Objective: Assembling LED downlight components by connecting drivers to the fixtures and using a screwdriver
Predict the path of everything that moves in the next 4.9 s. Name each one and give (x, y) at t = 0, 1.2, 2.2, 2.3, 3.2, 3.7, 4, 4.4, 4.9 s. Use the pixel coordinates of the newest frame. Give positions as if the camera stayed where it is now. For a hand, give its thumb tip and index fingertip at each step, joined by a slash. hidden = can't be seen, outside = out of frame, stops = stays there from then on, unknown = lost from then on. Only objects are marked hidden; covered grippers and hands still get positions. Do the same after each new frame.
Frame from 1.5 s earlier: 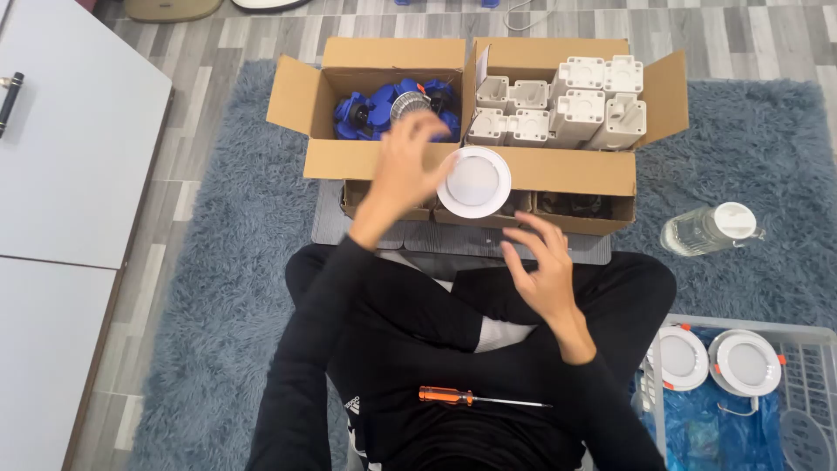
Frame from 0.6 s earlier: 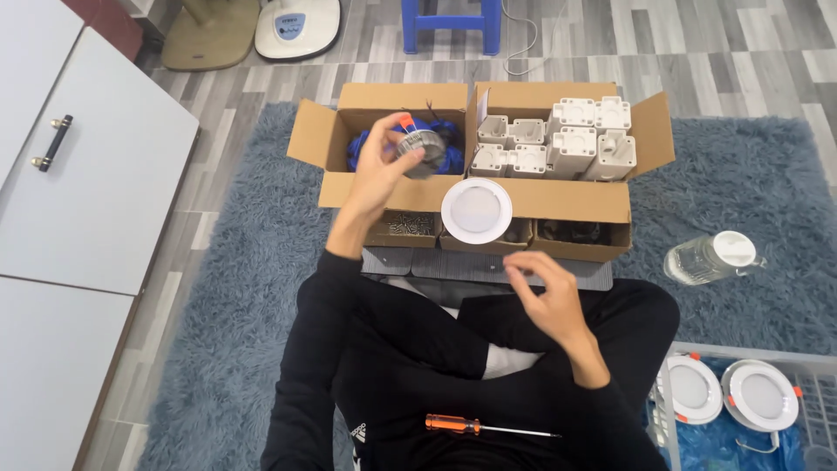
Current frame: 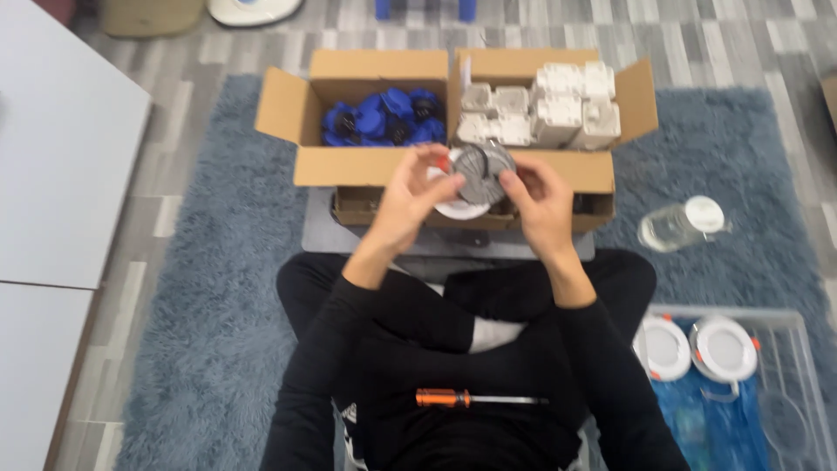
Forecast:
white round downlight face: (462, 199) (462, 199) (484, 198) (486, 196) (494, 245) (483, 260) (491, 256) (573, 283) (600, 344)
grey finned downlight back: (483, 173) (467, 189) (473, 197) (474, 197) (475, 242) (471, 263) (479, 264) (532, 292) (545, 339)
left hand: (461, 181)/(447, 149) (455, 189)/(453, 172) (484, 216)/(485, 165) (485, 216)/(485, 163) (488, 252)/(491, 211) (477, 271)/(484, 227) (493, 273)/(490, 229) (544, 300)/(548, 268) (570, 337)/(587, 314)
right hand: (499, 177)/(503, 162) (483, 180)/(478, 169) (483, 182)/(493, 162) (483, 181)/(495, 163) (470, 286)/(501, 191) (480, 307)/(499, 204) (488, 298)/(501, 208) (549, 317)/(555, 254) (579, 349)/(582, 322)

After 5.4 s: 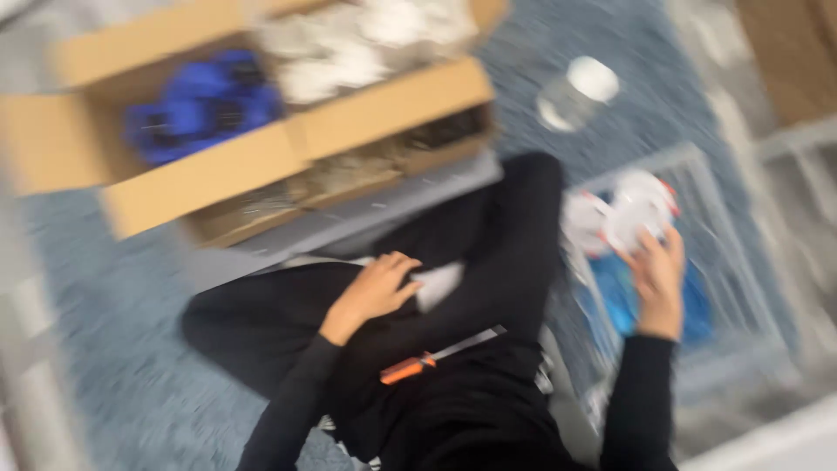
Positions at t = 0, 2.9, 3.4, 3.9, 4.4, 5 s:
white round downlight face: (640, 212) (566, 237) stops
blue socket with black core: hidden hidden (172, 97) (185, 90) (176, 167) (314, 255)
left hand: (416, 284)/(416, 264) (303, 263)/(307, 230) (197, 109)/(155, 78) (211, 100)/(172, 70) (242, 184)/(155, 127) (345, 268)/(303, 247)
right hand: (640, 232)/(651, 214) (641, 140)/(641, 135) (518, 201)/(529, 192) (472, 217)/(474, 210) (468, 198)/(467, 188) (385, 156)/(414, 161)

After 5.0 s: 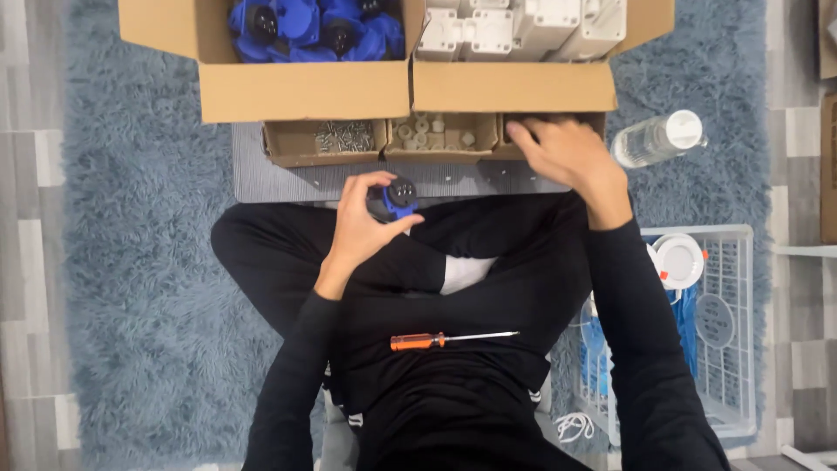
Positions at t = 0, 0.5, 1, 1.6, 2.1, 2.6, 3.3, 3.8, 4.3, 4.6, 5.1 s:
black square gasket: hidden hidden hidden (552, 230) (542, 233) (539, 233) (510, 213) (461, 203) (454, 189) (449, 195) (443, 201)
left hand: (420, 221)/(387, 186) (423, 207)/(388, 171) (476, 230)/(460, 189) (499, 229)/(493, 180) (504, 222)/(504, 182) (498, 201)/(508, 200) (405, 198)/(387, 167) (420, 206)/(393, 168) (437, 211)/(415, 172) (434, 217)/(438, 186) (432, 208)/(436, 200)
right hand: (510, 126)/(524, 139) (519, 116)/(525, 119) (566, 150)/(580, 152) (561, 240)/(569, 235) (558, 247)/(564, 234) (555, 250)/(561, 235) (521, 229)/(530, 218) (474, 215)/(490, 191) (463, 206)/(473, 177) (459, 204)/(463, 181) (452, 205)/(454, 189)

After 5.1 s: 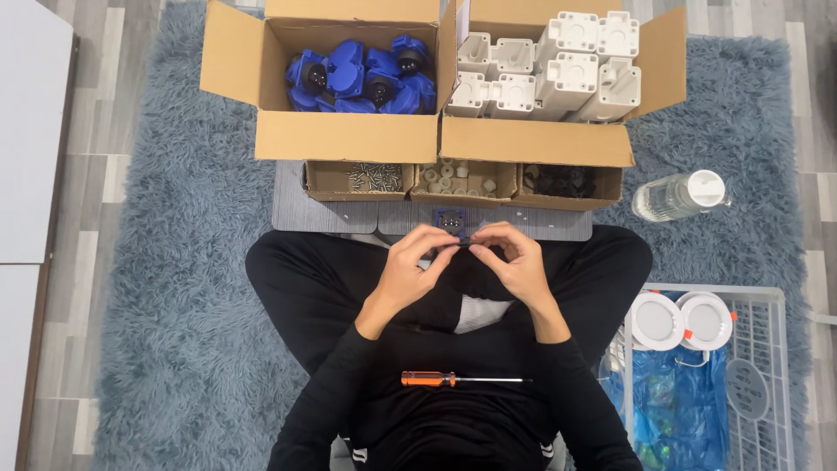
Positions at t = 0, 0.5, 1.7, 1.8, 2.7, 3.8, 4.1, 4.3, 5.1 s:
blue socket with black core: (450, 222) (450, 222) (457, 231) (457, 231) (454, 230) (450, 227) (445, 239) (438, 243) (423, 230)
black square gasket: (464, 243) (462, 235) (456, 224) (457, 226) (454, 234) (449, 231) (444, 241) hidden hidden
white plastic socket housing: (569, 82) (569, 82) (569, 82) (569, 82) (569, 82) (569, 82) (569, 82) (589, 68) (589, 103)
left hand: (453, 248)/(458, 242) (449, 244)/(453, 241) (442, 237)/(447, 236) (440, 239)/(448, 238) (455, 255)/(441, 233) (455, 249)/(435, 210) (459, 261)/(442, 217) (451, 267)/(431, 222) (419, 233)/(424, 209)
right hand: (471, 248)/(474, 234) (472, 242)/(472, 239) (468, 234)/(468, 232) (469, 234)/(469, 233) (466, 241)/(464, 240) (461, 241)/(461, 239) (511, 178)/(513, 172) (566, 97)/(560, 57) (558, 130)/(600, 70)

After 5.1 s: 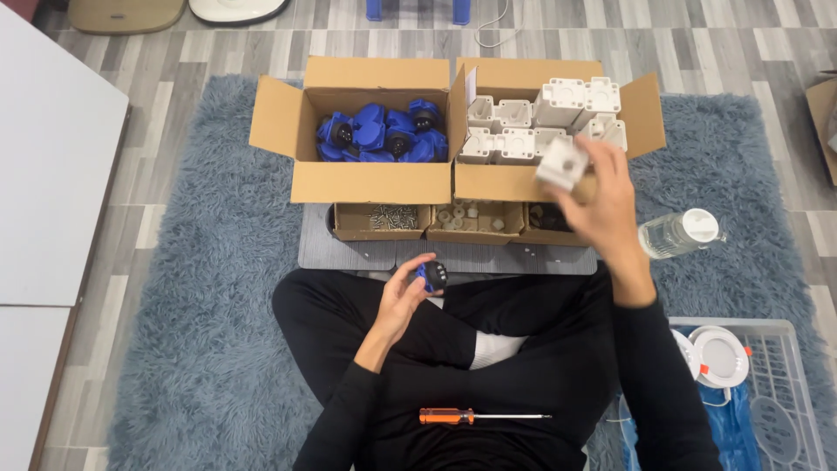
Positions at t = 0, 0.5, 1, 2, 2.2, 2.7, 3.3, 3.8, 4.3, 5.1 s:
blue socket with black core: (430, 276) (440, 300) (471, 320) (413, 307) (410, 306) (407, 303) (415, 309) (410, 307) (412, 302) (419, 298)
white plastic socket housing: (564, 165) (484, 307) (489, 319) (428, 299) (423, 302) (421, 307) (430, 309) (431, 309) (433, 299) (441, 296)
small white threaded plug: hidden hidden hidden hidden hidden hidden hidden (462, 220) (452, 300) (454, 296)
left hand: (427, 279)/(431, 257) (455, 325)/(441, 273) (471, 338)/(472, 304) (427, 299)/(424, 272) (417, 297)/(421, 276) (420, 294)/(423, 278) (430, 300)/(432, 288) (421, 298)/(433, 289) (419, 289)/(431, 282) (432, 287)/(437, 280)
right hand: (545, 186)/(574, 138) (468, 334)/(481, 287) (462, 341)/(469, 298) (425, 329)/(421, 277) (436, 265)/(436, 229) (441, 215)/(455, 221) (443, 221)/(457, 229) (463, 239)/(460, 228) (452, 306)/(449, 294) (457, 303)/(452, 292)

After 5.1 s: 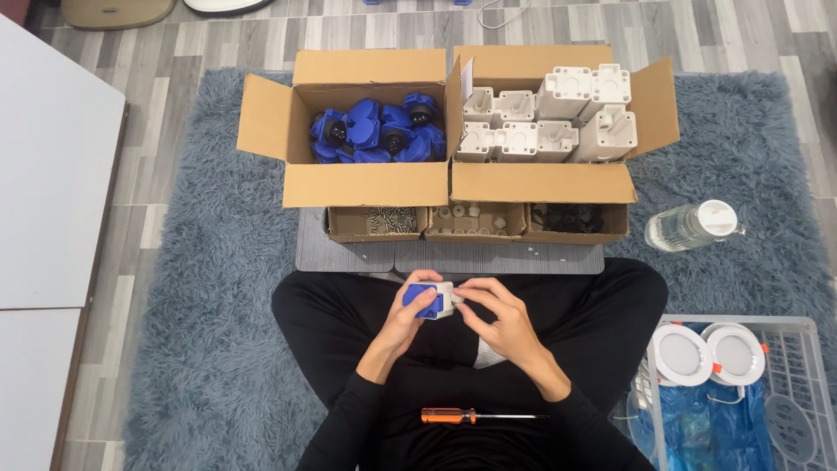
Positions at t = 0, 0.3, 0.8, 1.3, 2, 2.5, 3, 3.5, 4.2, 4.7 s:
blue socket with black core: (421, 300) (423, 297) (436, 297) (455, 311) (445, 294) (452, 266) (457, 257) stops
white plastic socket housing: (442, 298) (443, 293) (447, 287) (455, 290) (457, 284) (451, 270) (457, 261) stops
orange-handled screwdriver: (475, 416) (475, 416) (475, 416) (475, 416) (475, 416) (473, 411) (469, 411) (465, 418) (516, 280) (440, 219)
left hand: (434, 288)/(440, 280) (437, 284)/(440, 275) (457, 296)/(446, 276) (483, 316)/(459, 283) (462, 296)/(458, 273) (464, 284)/(451, 247) (473, 276)/(450, 240) (449, 277)/(419, 245) (449, 312)/(446, 294) (459, 321)/(456, 299)
right hand: (459, 305)/(454, 294) (460, 304)/(454, 293) (465, 300)/(463, 297) (475, 292)/(468, 295) (475, 342)/(467, 338) (474, 412)/(467, 403) (439, 422)/(463, 405) (448, 434)/(463, 418) (533, 282)/(585, 259) (437, 231)/(455, 218)

